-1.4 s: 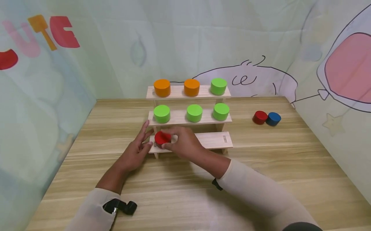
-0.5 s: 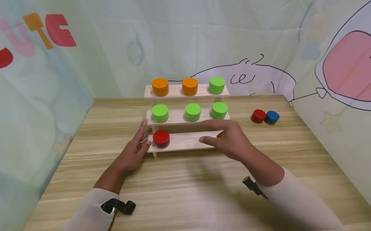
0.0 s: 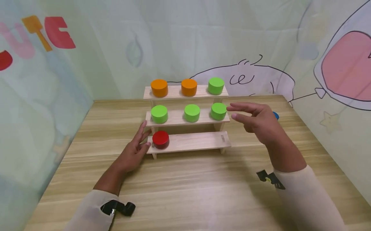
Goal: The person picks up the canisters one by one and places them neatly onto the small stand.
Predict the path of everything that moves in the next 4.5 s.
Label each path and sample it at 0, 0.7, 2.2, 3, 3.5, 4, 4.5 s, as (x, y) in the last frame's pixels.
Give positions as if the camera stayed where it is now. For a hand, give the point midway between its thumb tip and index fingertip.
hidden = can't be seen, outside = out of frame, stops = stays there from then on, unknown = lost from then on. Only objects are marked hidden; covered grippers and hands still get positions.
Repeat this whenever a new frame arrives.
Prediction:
red round canister: (257, 117) (257, 117) (257, 116) (256, 108) (259, 94) (238, 92) (214, 107)
right hand: (222, 110) (244, 99) (248, 116) (247, 106) (251, 89) (230, 88) (205, 104)

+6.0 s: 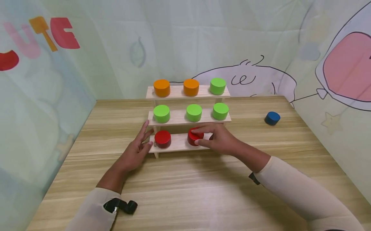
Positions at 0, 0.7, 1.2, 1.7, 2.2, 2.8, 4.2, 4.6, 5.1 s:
blue round canister: (272, 118) (272, 118) (272, 118) (272, 118) (272, 118) (272, 118) (271, 117) (270, 114) (261, 109)
right hand: (187, 137) (188, 139) (208, 131) (243, 110) (257, 101) (266, 106) (263, 115) (261, 112) (252, 107)

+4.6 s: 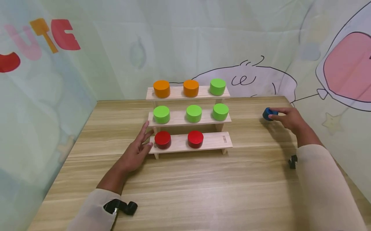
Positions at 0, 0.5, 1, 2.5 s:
blue round canister: (270, 114) (261, 110) (252, 105) (223, 130)
right hand: (261, 112) (252, 107) (246, 104) (216, 130)

